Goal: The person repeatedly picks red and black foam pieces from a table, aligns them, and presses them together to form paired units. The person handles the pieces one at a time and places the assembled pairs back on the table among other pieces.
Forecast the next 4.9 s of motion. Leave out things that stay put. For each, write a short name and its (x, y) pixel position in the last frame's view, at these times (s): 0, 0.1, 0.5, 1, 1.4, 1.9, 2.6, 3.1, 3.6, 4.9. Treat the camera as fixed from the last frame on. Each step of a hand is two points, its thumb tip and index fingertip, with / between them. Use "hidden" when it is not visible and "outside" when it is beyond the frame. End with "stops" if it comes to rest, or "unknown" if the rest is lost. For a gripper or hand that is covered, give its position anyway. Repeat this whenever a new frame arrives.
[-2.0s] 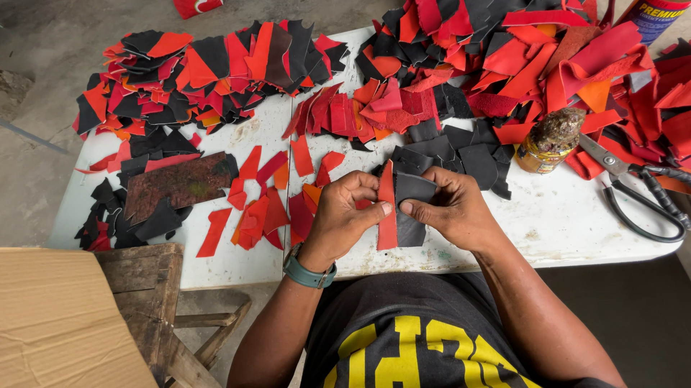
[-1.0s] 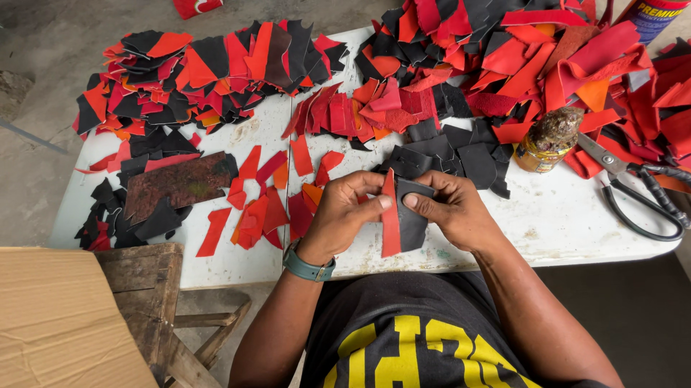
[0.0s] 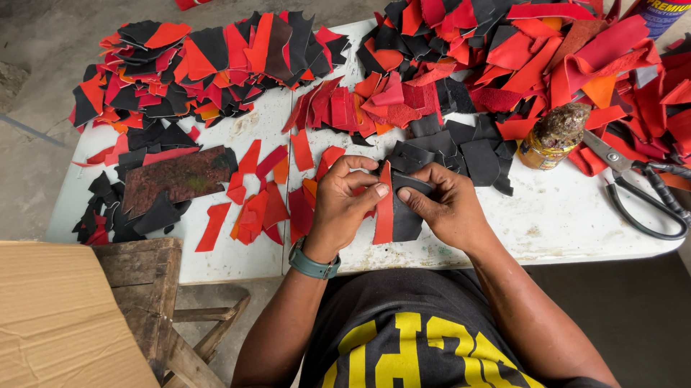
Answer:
narrow red foam strip: (384, 205) (385, 205) (392, 200) (390, 211) (391, 211) (398, 217) (396, 209) (400, 208) (401, 221) (398, 216)
black foam piece: (408, 208) (409, 209) (414, 197) (414, 216) (415, 215) (416, 214) (416, 207) (423, 214) (416, 209) (416, 206)
left hand: (385, 188)/(376, 166) (385, 187)/(375, 166) (390, 199)/(393, 182) (391, 193)/(396, 191) (394, 192)/(396, 187) (393, 202)/(394, 197) (392, 201)/(380, 172) (401, 220)/(390, 184) (390, 241)/(383, 216) (407, 235)/(396, 179)
right hand: (403, 193)/(405, 189) (404, 193)/(406, 190) (407, 200)/(410, 195) (412, 195)/(413, 192) (412, 194)/(414, 190) (408, 201)/(409, 198) (406, 198)/(410, 195) (414, 217)/(417, 213) (424, 238)/(424, 206) (418, 247)/(410, 222)

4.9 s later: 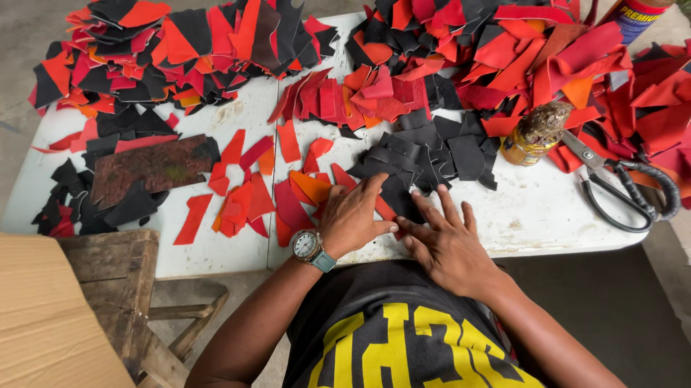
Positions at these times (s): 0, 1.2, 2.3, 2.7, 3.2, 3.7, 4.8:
narrow red foam strip: (384, 210) (383, 208) (382, 201) (385, 184) (282, 16) (242, 26) (244, 28)
black foam piece: (402, 200) (400, 197) (405, 205) (407, 174) (298, 27) (262, 29) (261, 34)
large dark gray foam piece: hidden hidden hidden hidden (383, 175) (383, 175) (410, 147)
left hand: (393, 229)/(383, 173) (392, 227)/(383, 169) (384, 226)/(364, 186) (386, 175)/(384, 185) (288, 31)/(280, 14) (252, 49)/(217, 21) (358, 163)/(376, 157)
right hand: (404, 241)/(396, 216) (404, 233)/(393, 207) (399, 219)/(413, 210) (404, 205)/(403, 188) (424, 202)/(419, 188) (436, 205)/(433, 190) (410, 178)/(428, 133)

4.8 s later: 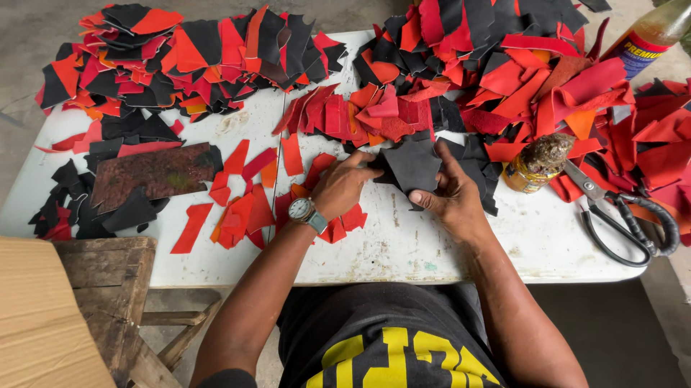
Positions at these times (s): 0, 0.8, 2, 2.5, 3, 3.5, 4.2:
large dark gray foam piece: (412, 166) (511, 172) (406, 179) (404, 184) (398, 188) (384, 203) (382, 202)
L-shaped red foam piece: (191, 227) (191, 227) (191, 227) (191, 227) (196, 217) (344, 215) (349, 214)
left hand: (360, 179)/(378, 173) (394, 208)/(399, 207) (198, 225)/(192, 219) (164, 225)/(159, 215) (206, 227)/(195, 222) (349, 224)/(345, 211) (357, 224)/(349, 208)
right hand: (411, 197)/(431, 153) (502, 190)/(506, 173) (408, 206)/(416, 178) (407, 203)/(411, 179) (402, 209)/(408, 185) (391, 219)/(390, 195) (391, 214)/(387, 194)

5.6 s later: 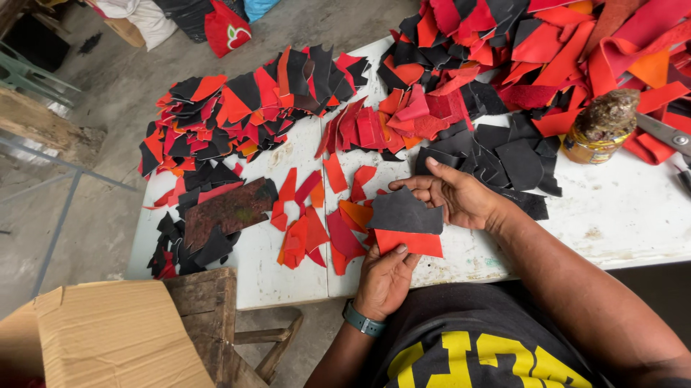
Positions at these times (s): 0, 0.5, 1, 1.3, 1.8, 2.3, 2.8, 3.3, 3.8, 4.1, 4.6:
large dark gray foam piece: (406, 212) (401, 210) (403, 209) (407, 210) (403, 208) (404, 208) (410, 206) (411, 208) (413, 209) (412, 209) (446, 207)
L-shaped red foam piece: (408, 242) (404, 241) (406, 240) (409, 241) (407, 239) (407, 238) (379, 227) (376, 222) (379, 219) (378, 220) (254, 249)
left hand: (402, 248)/(400, 231) (366, 232)/(395, 216) (344, 233)/(397, 213) (346, 232)/(400, 212) (345, 233)/(399, 212) (349, 233)/(400, 211) (382, 220)/(374, 202) (376, 208)/(372, 194) (384, 207)/(379, 191) (384, 207)/(379, 193) (258, 238)/(241, 231)
right hand: (429, 159)/(395, 188) (432, 161)/(398, 192) (437, 157)/(402, 192) (432, 163)/(402, 199) (440, 159)/(407, 196) (448, 154)/(405, 192) (429, 208)/(431, 198) (422, 215)/(422, 208) (423, 216)/(420, 207) (422, 216)/(419, 208) (456, 210)/(450, 201)

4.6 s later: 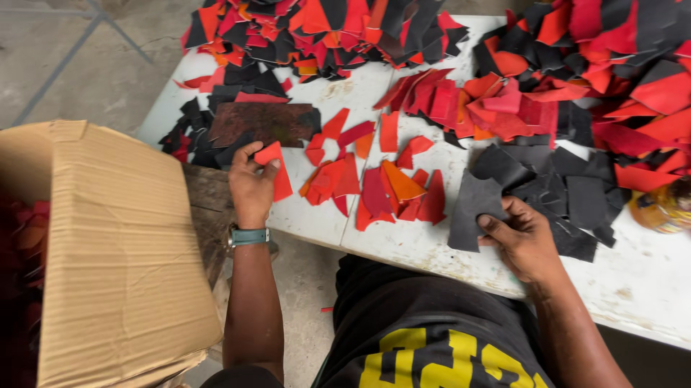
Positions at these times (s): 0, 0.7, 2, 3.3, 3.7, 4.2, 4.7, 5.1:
large dark gray foam piece: (476, 211) (476, 210) (473, 211) (487, 220) (488, 228) (487, 227) (486, 223) (485, 213)
L-shaped red foam piece: (276, 170) hidden hidden (279, 189) stops
small red foam scrap: (315, 150) (317, 149) (309, 155) (284, 168) stops
crimson foam piece: (376, 193) (376, 193) (376, 193) (376, 193) (374, 192) (328, 157) (340, 166) (340, 166)
triangular red foam piece: (365, 217) (365, 217) (365, 217) (365, 217) (365, 217) (365, 217) (374, 196) (351, 192)
left hand: (279, 162)/(266, 147) (311, 147)/(307, 134) (312, 154)/(304, 152) (338, 178)/(327, 153) (375, 211)/(369, 191) (324, 169)/(321, 160) (384, 210)/(362, 192) (357, 200)/(354, 190)
right hand: (484, 218)/(483, 208) (487, 219)/(484, 208) (485, 219)/(482, 209) (500, 217)/(493, 206) (503, 221)/(491, 204) (501, 221)/(490, 204) (501, 215)/(490, 202) (495, 213)/(490, 198)

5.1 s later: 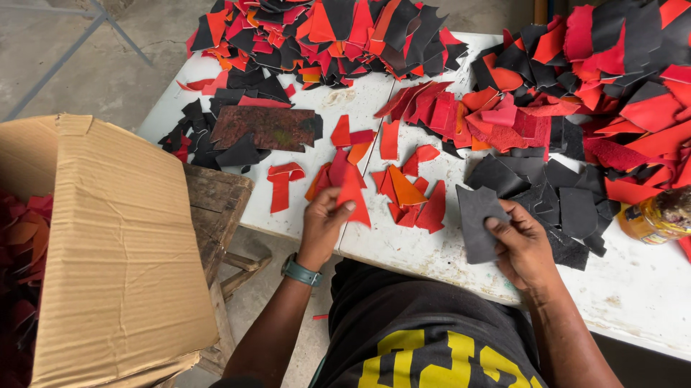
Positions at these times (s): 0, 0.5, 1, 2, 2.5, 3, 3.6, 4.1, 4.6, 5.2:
large dark gray foam piece: (480, 222) (454, 222) (453, 224) (451, 226) (451, 226) (452, 226) (467, 226) (472, 224) (475, 242) (469, 245)
triangular red foam piece: (352, 196) (429, 223) (428, 222) (429, 224) (430, 224) (431, 222) (464, 220) (464, 216) (472, 235) (474, 236)
left hand: (356, 206)/(353, 196) (417, 227)/(420, 207) (415, 226)/(419, 206) (416, 228)/(420, 208) (416, 228)/(421, 209) (424, 234)/(424, 210) (441, 232)/(446, 213) (447, 228)/(444, 203) (452, 215)/(455, 194) (457, 214)/(458, 206)
right hand: (490, 222)/(485, 207) (465, 231)/(465, 207) (465, 232)/(465, 206) (464, 232)/(464, 206) (464, 233)/(466, 206) (463, 234)/(463, 206) (460, 236)/(471, 208) (457, 235)/(474, 216) (466, 223)/(471, 211) (472, 223)/(471, 211)

